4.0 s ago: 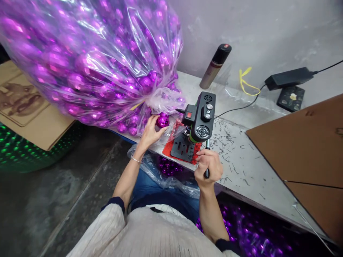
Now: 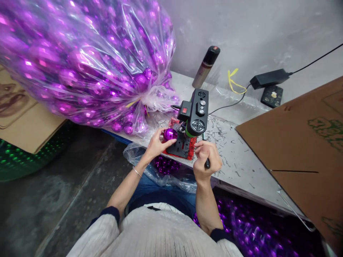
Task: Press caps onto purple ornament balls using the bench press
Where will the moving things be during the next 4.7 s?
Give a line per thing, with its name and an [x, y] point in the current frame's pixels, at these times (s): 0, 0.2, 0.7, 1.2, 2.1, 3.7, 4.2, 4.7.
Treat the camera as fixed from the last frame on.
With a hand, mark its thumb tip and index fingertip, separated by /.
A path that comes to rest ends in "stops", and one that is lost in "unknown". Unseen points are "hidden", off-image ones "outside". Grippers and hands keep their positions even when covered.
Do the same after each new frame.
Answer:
black press lever handle: [207, 160] [210, 158] [208, 159] [208, 160] [198, 162] [201, 160] stops
purple ornament ball: [170, 135] [174, 141] [181, 140] [182, 141] [182, 141] hidden hidden hidden
left hand: [173, 138]/[168, 127] [177, 145]/[173, 134] [183, 148]/[179, 134] [183, 149]/[180, 135] [184, 149]/[181, 134] [169, 114]/[168, 113] [170, 113]/[168, 112] [168, 132]/[166, 130]
right hand: [203, 148]/[194, 153] [206, 145]/[196, 151] [203, 147]/[194, 151] [203, 148]/[195, 152] [195, 155]/[189, 155] [198, 151]/[191, 155] stops

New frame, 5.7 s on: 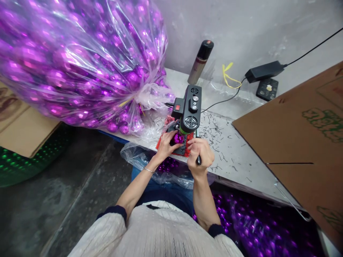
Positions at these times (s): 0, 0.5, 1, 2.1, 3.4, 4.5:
black press lever handle: [199, 156] [193, 158] [192, 159] [195, 158] [198, 157] [203, 156]
purple ornament ball: hidden hidden hidden hidden [158, 126] [176, 139]
left hand: [182, 144]/[177, 131] [182, 145]/[177, 132] [182, 145]/[177, 132] [175, 113]/[173, 115] [156, 122]/[153, 119] [179, 146]/[175, 132]
right hand: [193, 146]/[187, 151] [190, 151]/[184, 151] [189, 152]/[183, 153] [192, 148]/[185, 152] [194, 147]/[187, 151] [197, 143]/[191, 148]

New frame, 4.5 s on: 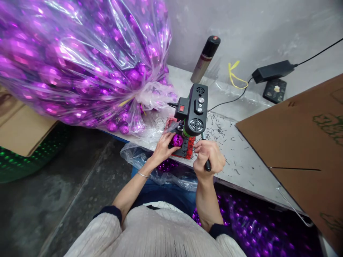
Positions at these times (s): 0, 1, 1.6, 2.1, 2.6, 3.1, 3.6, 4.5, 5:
black press lever handle: [207, 161] [196, 164] [195, 164] [191, 162] [199, 161] stops
purple ornament ball: [177, 140] [179, 140] [179, 141] [180, 139] [177, 154] hidden hidden hidden hidden
left hand: [180, 148]/[176, 133] [183, 148]/[179, 133] [183, 148]/[179, 133] [183, 146]/[179, 132] [178, 171]/[176, 150] unknown
right hand: [201, 148]/[194, 153] [193, 155]/[186, 155] [193, 157]/[186, 156] [190, 155]/[184, 156] [196, 151]/[189, 155] stops

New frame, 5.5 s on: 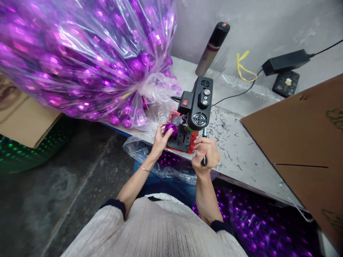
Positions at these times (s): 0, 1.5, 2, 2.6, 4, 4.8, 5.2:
black press lever handle: [204, 157] [199, 158] [198, 158] [194, 156] [200, 156] [201, 156] [203, 156]
purple ornament ball: [171, 131] [182, 133] [182, 134] [182, 134] hidden hidden hidden
purple ornament ball: hidden hidden hidden hidden [158, 110] [162, 119] [174, 135]
left hand: [173, 129]/[168, 124] [188, 141]/[182, 129] [187, 142]/[181, 128] [186, 141]/[181, 127] [162, 113]/[160, 107] [161, 117]/[161, 110] [178, 140]/[174, 128]
right hand: [200, 145]/[193, 149] [196, 149]/[189, 149] [195, 151]/[189, 149] [192, 151]/[186, 151] [197, 146]/[189, 151] stops

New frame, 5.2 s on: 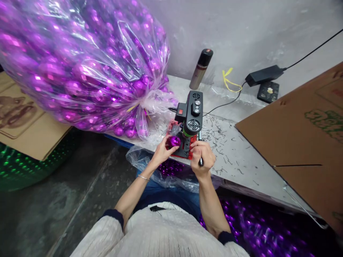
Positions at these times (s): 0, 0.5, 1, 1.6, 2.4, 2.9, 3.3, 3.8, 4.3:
purple ornament ball: [174, 142] [181, 141] [181, 141] [182, 140] hidden hidden hidden hidden hidden
purple ornament ball: hidden hidden hidden hidden hidden [143, 113] [143, 112] [168, 136] [168, 141]
left hand: [178, 147]/[173, 136] [184, 147]/[181, 134] [184, 147]/[180, 135] [185, 147]/[180, 135] [168, 147]/[167, 136] [147, 121]/[146, 120] [151, 122]/[149, 121] [166, 134]/[169, 132] [165, 138]/[168, 137]

